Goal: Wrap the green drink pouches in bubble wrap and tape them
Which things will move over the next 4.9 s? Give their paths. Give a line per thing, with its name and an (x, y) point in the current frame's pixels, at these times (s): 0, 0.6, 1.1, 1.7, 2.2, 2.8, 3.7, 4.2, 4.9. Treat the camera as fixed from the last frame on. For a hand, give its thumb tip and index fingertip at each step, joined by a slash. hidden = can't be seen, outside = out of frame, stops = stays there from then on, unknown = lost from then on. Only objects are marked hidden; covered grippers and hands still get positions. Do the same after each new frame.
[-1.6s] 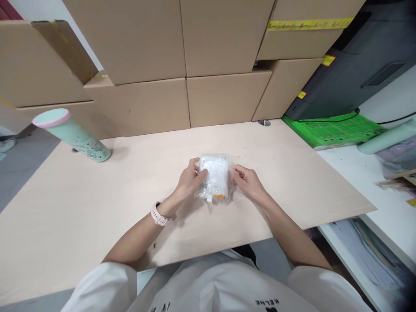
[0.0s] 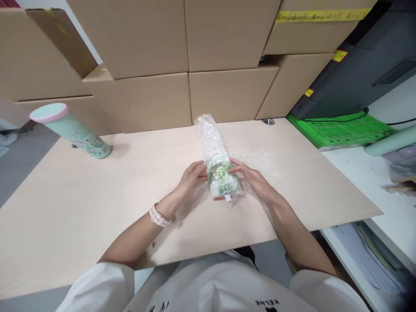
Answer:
green and white drink pouch: (222, 178) (206, 186) (207, 186) (217, 179) (205, 181) (193, 184) stops
clear bubble wrap sheet: (222, 162) (226, 170) (222, 171) (227, 169) (231, 170) (230, 167) (232, 166) (235, 165) (236, 167)
left hand: (206, 165)/(207, 164) (197, 171)/(208, 158) (173, 173)/(178, 180) (206, 207)/(209, 185) (169, 178)/(168, 168) (170, 185)/(167, 167) (174, 175)/(170, 163) (194, 182)/(193, 172) (165, 179)/(166, 176)
right hand: (239, 170)/(226, 175) (227, 178)/(222, 179) (253, 172)/(253, 181) (220, 176)/(223, 174) (211, 175)/(214, 173) (197, 180)/(202, 177) (200, 183)/(197, 178) (205, 175)/(202, 191) (202, 190)/(198, 186)

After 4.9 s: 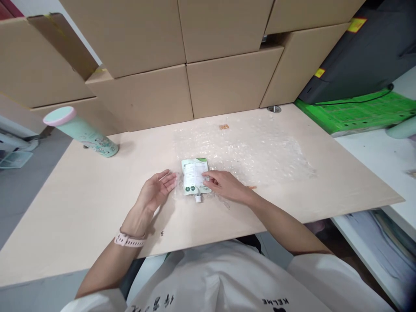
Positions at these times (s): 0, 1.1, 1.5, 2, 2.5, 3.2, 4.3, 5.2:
green and white drink pouch: (196, 177) (198, 176) (197, 176) (220, 176) (218, 172) (217, 169) (230, 168) (236, 166)
clear bubble wrap sheet: (239, 159) (242, 157) (239, 157) (251, 153) (244, 152) (239, 157) (236, 154) (233, 148)
left hand: (169, 173)/(170, 170) (197, 172)/(200, 169) (179, 177)/(179, 174) (226, 161)/(227, 161) (232, 161)/(232, 166) (211, 167)/(206, 157) (222, 169)/(218, 159) (251, 179)/(250, 166)
right hand: (205, 182)/(201, 179) (207, 181)/(203, 182) (206, 182)/(203, 182) (224, 184)/(223, 182) (236, 162)/(236, 167) (225, 180)/(221, 176) (233, 162)/(234, 160) (255, 155)/(258, 155)

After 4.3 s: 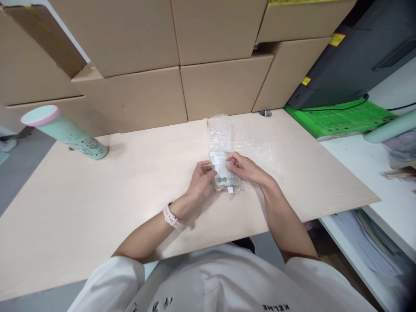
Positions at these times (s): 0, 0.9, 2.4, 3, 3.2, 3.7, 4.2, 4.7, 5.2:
green and white drink pouch: (224, 171) (229, 169) (230, 179) (228, 175) (223, 164) (215, 168) (215, 169) (215, 168) (223, 177)
clear bubble wrap sheet: (229, 157) (226, 151) (222, 162) (223, 169) (221, 165) (215, 168) (215, 169) (215, 168) (221, 162)
left hand: (215, 172)/(212, 162) (244, 182)/(243, 169) (210, 182)/(222, 161) (212, 167)/(219, 153) (220, 166)/(223, 156) (215, 167)/(204, 144) (214, 171)/(213, 153) (206, 160)/(196, 144) (215, 164)/(208, 150)
right hand: (226, 165)/(227, 163) (248, 158)/(250, 158) (225, 173)/(231, 166) (232, 168)/(231, 152) (226, 156)/(231, 150) (218, 163)/(218, 145) (212, 167)/(210, 152) (229, 158)/(225, 157) (228, 157)/(218, 147)

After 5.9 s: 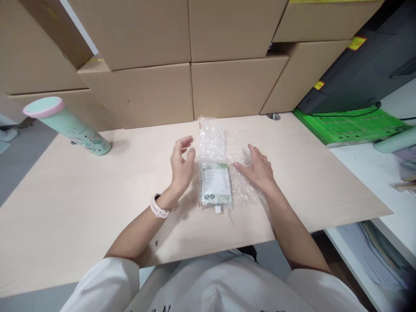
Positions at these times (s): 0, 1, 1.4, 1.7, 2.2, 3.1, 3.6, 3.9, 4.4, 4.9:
green and white drink pouch: (215, 184) (210, 181) (212, 181) (210, 179) (209, 181) (180, 187) (186, 182) (204, 177) (207, 176) (211, 180)
clear bubble wrap sheet: (222, 166) (235, 163) (243, 162) (233, 165) (231, 166) (231, 167) (235, 165) (238, 164) (242, 162) (239, 168)
left hand: (197, 151)/(197, 144) (202, 163)/(203, 160) (215, 172)/(213, 167) (170, 167)/(168, 159) (170, 179)/(163, 164) (163, 182)/(161, 168) (171, 185)/(170, 164) (211, 205)/(222, 190) (214, 200)/(223, 190) (203, 187)/(198, 168)
right hand: (234, 163)/(246, 146) (248, 161)/(238, 157) (214, 181)/(213, 165) (215, 182)/(214, 164) (214, 183)/(212, 171) (190, 189)/(186, 178) (193, 174)/(189, 184) (210, 167)/(211, 183) (216, 171)/(212, 172) (214, 175)/(210, 175)

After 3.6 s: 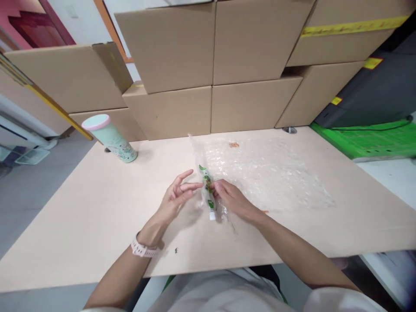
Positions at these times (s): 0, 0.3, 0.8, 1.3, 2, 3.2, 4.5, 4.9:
green and white drink pouch: (208, 190) (225, 186) (226, 185) (232, 189) (234, 190) (252, 185) (261, 199) (264, 191)
clear bubble wrap sheet: (257, 175) (259, 174) (262, 173) (260, 178) (248, 177) (254, 172) (260, 195) (263, 189)
left hand: (195, 191)/(192, 172) (232, 215)/(243, 200) (234, 211)/(243, 200) (226, 194)/(220, 176) (230, 192)/(228, 180) (270, 207)/(274, 192) (246, 177)/(256, 152) (250, 164)/(252, 153)
right hand: (215, 182)/(209, 192) (231, 176)/(231, 193) (236, 181)/(232, 181) (234, 184)/(230, 184) (241, 187)/(241, 192) (274, 173)/(275, 180) (276, 190)/(260, 174) (274, 183)/(264, 168)

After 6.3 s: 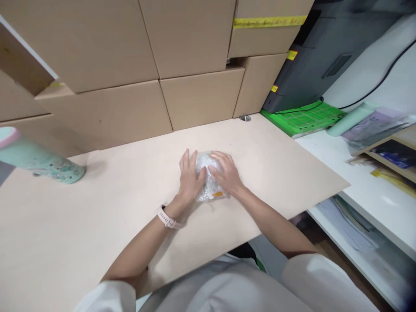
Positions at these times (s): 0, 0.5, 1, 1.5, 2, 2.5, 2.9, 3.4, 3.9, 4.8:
green and white drink pouch: (209, 178) (208, 160) (205, 183) (217, 178) (187, 184) (194, 189) (205, 187) (177, 193) (178, 198) (201, 194)
clear bubble wrap sheet: (210, 177) (208, 158) (228, 143) (216, 159) (215, 167) (218, 168) (221, 173) (223, 173) (223, 173) (233, 170)
left hand: (203, 166)/(199, 151) (198, 159)/(187, 142) (197, 152)/(207, 160) (202, 166)/(201, 159) (162, 148)/(158, 141) (204, 176)/(205, 172) (176, 193)/(181, 184) (158, 186)/(155, 173) (160, 186)/(155, 174) (193, 196)/(197, 185)
right hand: (211, 165)/(208, 156) (213, 169)/(217, 146) (225, 163)/(219, 157) (230, 157)/(232, 161) (208, 181)/(201, 179) (212, 176)/(214, 184) (208, 182)/(215, 179) (186, 189)/(191, 184) (187, 194)/(187, 186) (202, 175)/(203, 193)

